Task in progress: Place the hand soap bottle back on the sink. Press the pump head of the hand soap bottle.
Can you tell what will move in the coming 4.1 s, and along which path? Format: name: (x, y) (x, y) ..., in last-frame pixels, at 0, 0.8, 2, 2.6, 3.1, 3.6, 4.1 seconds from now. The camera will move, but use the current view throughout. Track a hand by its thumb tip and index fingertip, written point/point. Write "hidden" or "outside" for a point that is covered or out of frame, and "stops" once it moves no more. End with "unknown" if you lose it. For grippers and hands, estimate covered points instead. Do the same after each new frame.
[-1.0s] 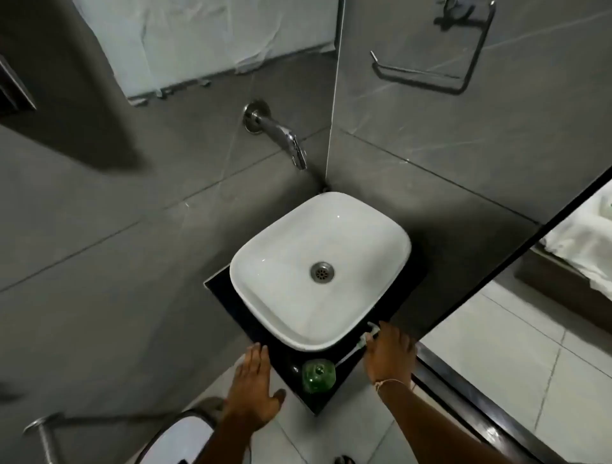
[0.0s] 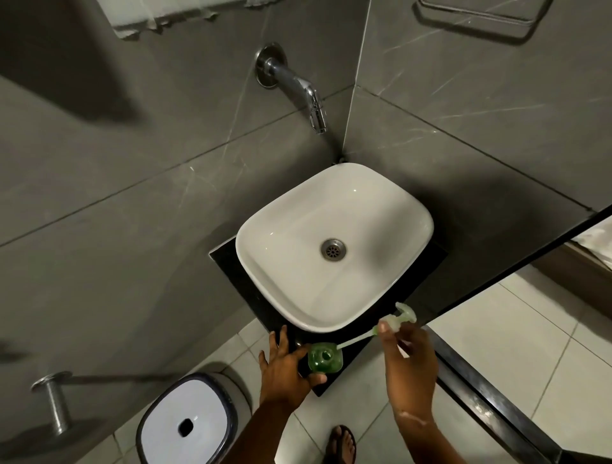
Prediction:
white soap pump with dip tube: (387, 325) (324, 357) (329, 357) (325, 357) (325, 353) (325, 354) (326, 361)
right hand: (382, 323)/(385, 328) (314, 365)/(330, 343) (306, 359)/(330, 353) (317, 363)/(322, 344) (314, 362)/(325, 347) (326, 362)/(328, 334) (339, 356)/(318, 353)

